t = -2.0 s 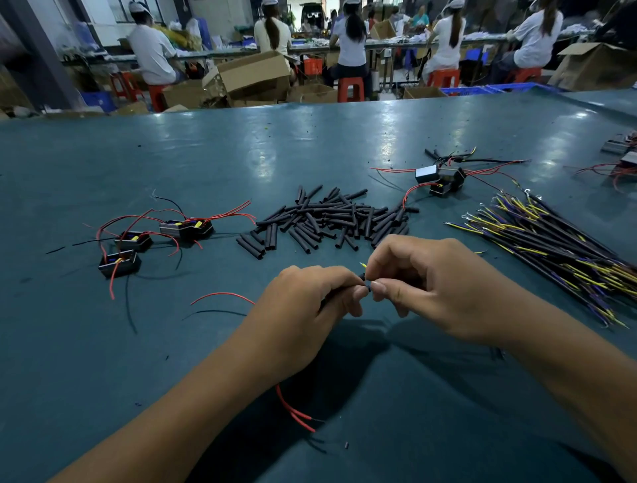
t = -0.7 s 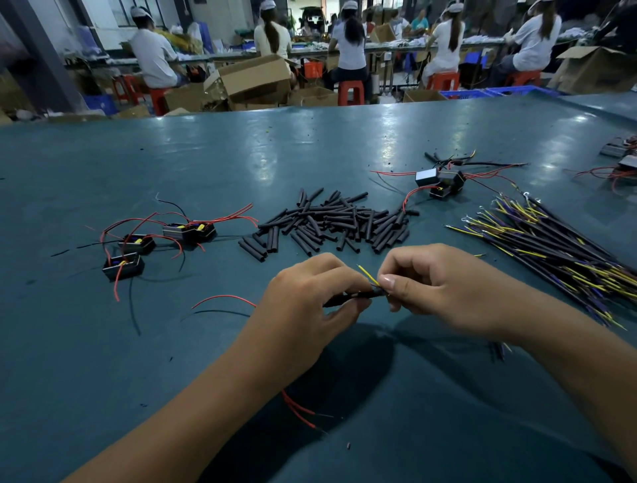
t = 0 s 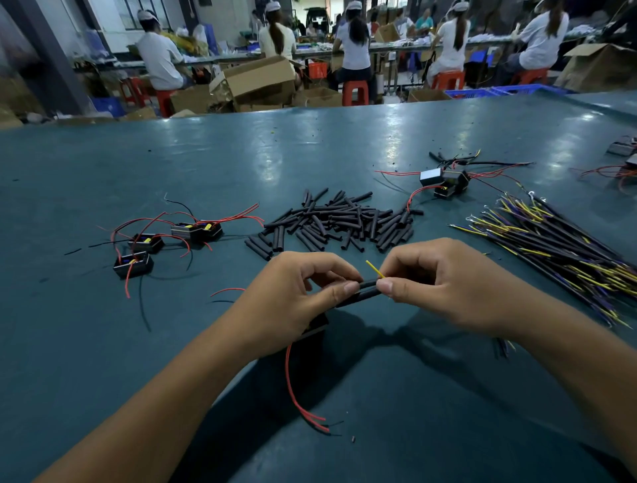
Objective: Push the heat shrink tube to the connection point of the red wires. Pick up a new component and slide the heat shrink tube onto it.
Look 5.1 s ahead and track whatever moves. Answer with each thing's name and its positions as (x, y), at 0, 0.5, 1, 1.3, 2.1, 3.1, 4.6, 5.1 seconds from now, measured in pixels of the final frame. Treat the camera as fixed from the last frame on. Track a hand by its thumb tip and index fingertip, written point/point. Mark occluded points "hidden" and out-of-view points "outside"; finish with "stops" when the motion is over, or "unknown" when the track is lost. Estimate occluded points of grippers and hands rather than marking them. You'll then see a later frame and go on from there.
black component assembly with red wires and sleeved cable: (315, 325) (330, 298) (332, 318) (345, 342) (435, 176) (425, 161) (422, 172) (422, 172)
small black component with red and black wires: (133, 265) (133, 265) (133, 265) (133, 265) (133, 265) (133, 265) (188, 159) (142, 85)
small black component with red and black wires: (184, 231) (184, 231) (184, 231) (184, 231) (184, 231) (184, 231) (176, 233) (220, 247)
small black component with red and black wires: (147, 244) (147, 244) (147, 244) (147, 244) (147, 244) (147, 244) (148, 259) (213, 247)
small black component with red and black wires: (207, 232) (207, 232) (207, 232) (207, 232) (207, 232) (207, 232) (205, 229) (249, 261)
left hand: (357, 288)/(361, 286) (363, 290)/(360, 286) (365, 281)/(370, 275) (355, 272)/(377, 259) (337, 255)/(344, 253) (336, 260)/(341, 262) (197, 150)/(189, 140) (131, 48)/(125, 43)
right hand: (378, 287)/(389, 297) (376, 275)/(383, 275) (362, 260)/(363, 278) (371, 261)/(372, 270) (466, 120)/(470, 126) (438, 171)/(413, 163) (361, 277)/(359, 259) (357, 276)/(355, 253)

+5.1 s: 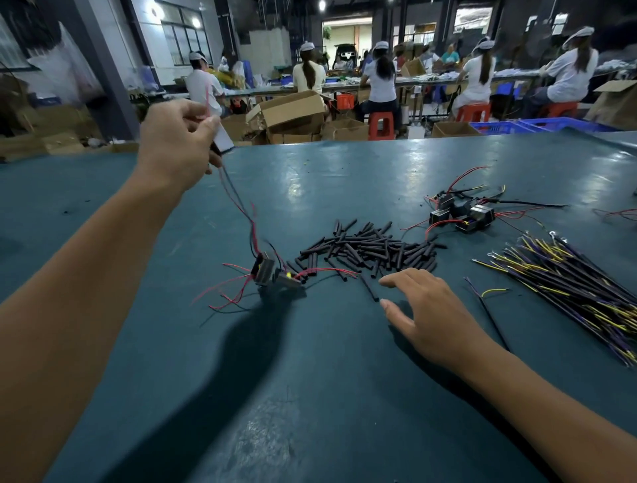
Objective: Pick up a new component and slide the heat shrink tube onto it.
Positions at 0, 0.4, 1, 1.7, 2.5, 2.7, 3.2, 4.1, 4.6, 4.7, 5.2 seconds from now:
small black component with red and black wires: (218, 139) (218, 174) (247, 211) (184, 221) (148, 234) (152, 249) (201, 236) (211, 245) (211, 276) (205, 275) (200, 273)
small black component with red and black wires: (265, 269) (226, 255) (255, 251) (251, 253) (225, 273) (232, 273) (295, 308) (278, 331) (273, 338) (270, 337) (273, 342)
small black component with red and black wires: (258, 269) (217, 258) (245, 253) (245, 255) (248, 266) (280, 267) (334, 278) (401, 299) (296, 228) (280, 254) (280, 254)
small black component with red and black wires: (290, 283) (281, 288) (281, 288) (279, 288) (276, 241) stops
left hand: (214, 114)/(208, 108) (223, 145)/(208, 151) (264, 217)/(246, 208) (169, 211)/(183, 216) (144, 221)/(158, 227) (150, 237)/(156, 244) (199, 220)/(209, 231) (215, 234)/(237, 240) (224, 266)/(249, 272) (220, 266)/(244, 272) (213, 264)/(239, 270)
right hand: (383, 302)/(382, 281) (380, 302)/(377, 282) (379, 304)/(378, 285) (276, 295)/(285, 271) (236, 268)/(248, 260) (269, 262)/(275, 264) (304, 264)/(304, 276) (376, 287)/(373, 286) (290, 213)/(316, 205) (306, 237)/(299, 207) (279, 353)/(262, 325)

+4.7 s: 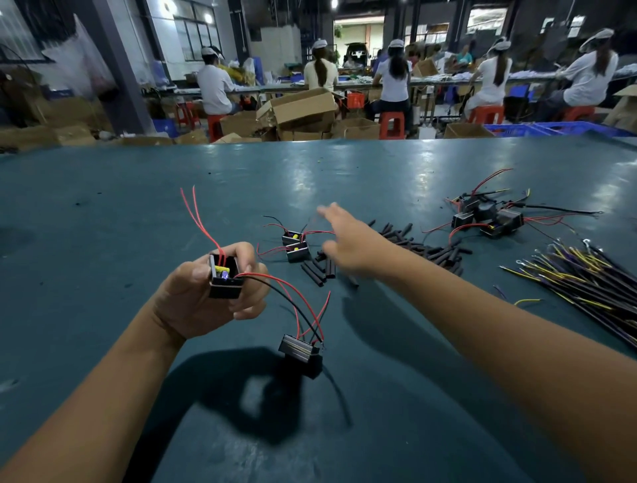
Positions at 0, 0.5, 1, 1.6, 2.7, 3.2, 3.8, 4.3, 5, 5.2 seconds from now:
small black component with red and black wires: (225, 278) (220, 275) (305, 314) (315, 324) (312, 347) (311, 355) (316, 360) (306, 364) stops
small black component with red and black wires: (299, 351) (293, 349) (432, 349) (444, 338) (440, 330) (438, 340) (425, 339) (419, 337) (412, 334) (413, 341)
left hand: (243, 269)/(267, 275) (235, 267)/(261, 273) (309, 328)/(314, 309) (259, 331)/(262, 312) (347, 334)/(330, 344) (344, 332)/(333, 338) (377, 328)/(366, 326) (356, 299)/(343, 311) (353, 302)/(345, 318) (359, 308)/(349, 320)
right hand: (326, 238)/(320, 206) (298, 362)/(279, 331) (411, 365)/(427, 342) (419, 352)/(425, 312) (426, 336)/(429, 322) (406, 356)/(397, 334) (401, 344)/(403, 333) (393, 367)/(402, 350) (418, 343)/(399, 320) (411, 360)/(428, 335)

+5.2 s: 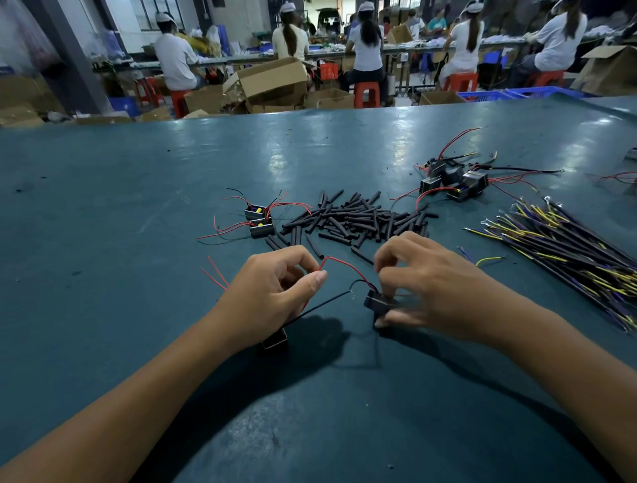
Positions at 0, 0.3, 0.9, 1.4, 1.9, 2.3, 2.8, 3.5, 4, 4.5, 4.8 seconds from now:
small black component with red and black wires: (274, 339) (274, 338) (270, 336) (280, 323) (289, 313) (296, 305) (306, 312) (303, 314) (313, 325) stops
small black component with red and black wires: (379, 304) (378, 308) (378, 310) (393, 321) (401, 320) (401, 312) (385, 307) (384, 301) (380, 304) (382, 319) (382, 319)
left hand: (322, 274)/(313, 287) (327, 278)/(316, 287) (343, 309)/(323, 298) (328, 278)/(322, 280) (348, 338)/(331, 323) (319, 315)/(320, 284) (332, 308)/(333, 281) (322, 315)/(336, 315) (352, 293)/(344, 298) stops
right hand: (378, 322)/(394, 296) (369, 331)/(389, 303) (370, 325)/(387, 306) (369, 278)/(373, 281) (369, 260)/(371, 269) (378, 252)/(375, 257) (372, 263)/(375, 267) (366, 314)/(376, 297) (357, 318)/(361, 272) (392, 378)/(366, 329) (374, 355)/(369, 325)

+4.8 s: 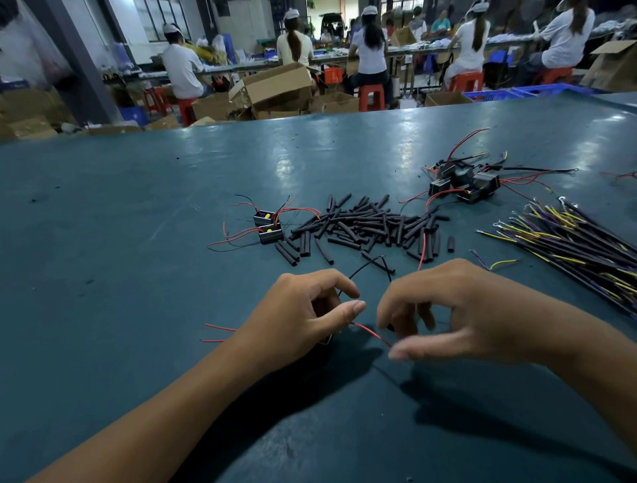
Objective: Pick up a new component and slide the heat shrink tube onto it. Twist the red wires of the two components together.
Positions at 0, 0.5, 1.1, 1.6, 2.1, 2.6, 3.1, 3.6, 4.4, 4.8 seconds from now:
small black component with red and black wires: (397, 325) (397, 309) (390, 327) (381, 332) (361, 344) (346, 353) (345, 354) (349, 364) (353, 362) (360, 362)
left hand: (361, 303)/(355, 300) (351, 291)/(351, 295) (381, 303)/(378, 300) (381, 298)/(371, 304) (375, 289)/(380, 298) (375, 288)/(382, 302) (377, 295)/(382, 305) (381, 301)/(384, 306) (372, 292)/(371, 299) (370, 294)/(370, 301)
right hand: (388, 364)/(383, 333) (395, 309)/(397, 303) (372, 298)/(374, 296) (381, 288)/(386, 284) (387, 284)/(388, 284) (394, 285)/(399, 279) (394, 279)/(397, 280) (399, 276)/(402, 280) (391, 287)/(393, 271) (386, 293)/(380, 280)

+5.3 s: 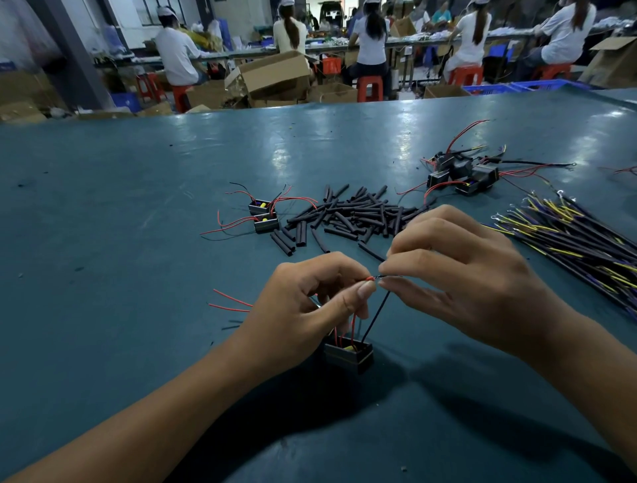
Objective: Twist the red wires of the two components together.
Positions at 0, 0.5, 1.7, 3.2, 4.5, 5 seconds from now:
small black component with red and black wires: (348, 353) (346, 350) (328, 350) stops
right hand: (385, 263)/(390, 260) (382, 265)/(391, 268) (387, 266)/(386, 267) (382, 266)/(384, 266) (384, 267)/(389, 272) (371, 280)/(384, 298)

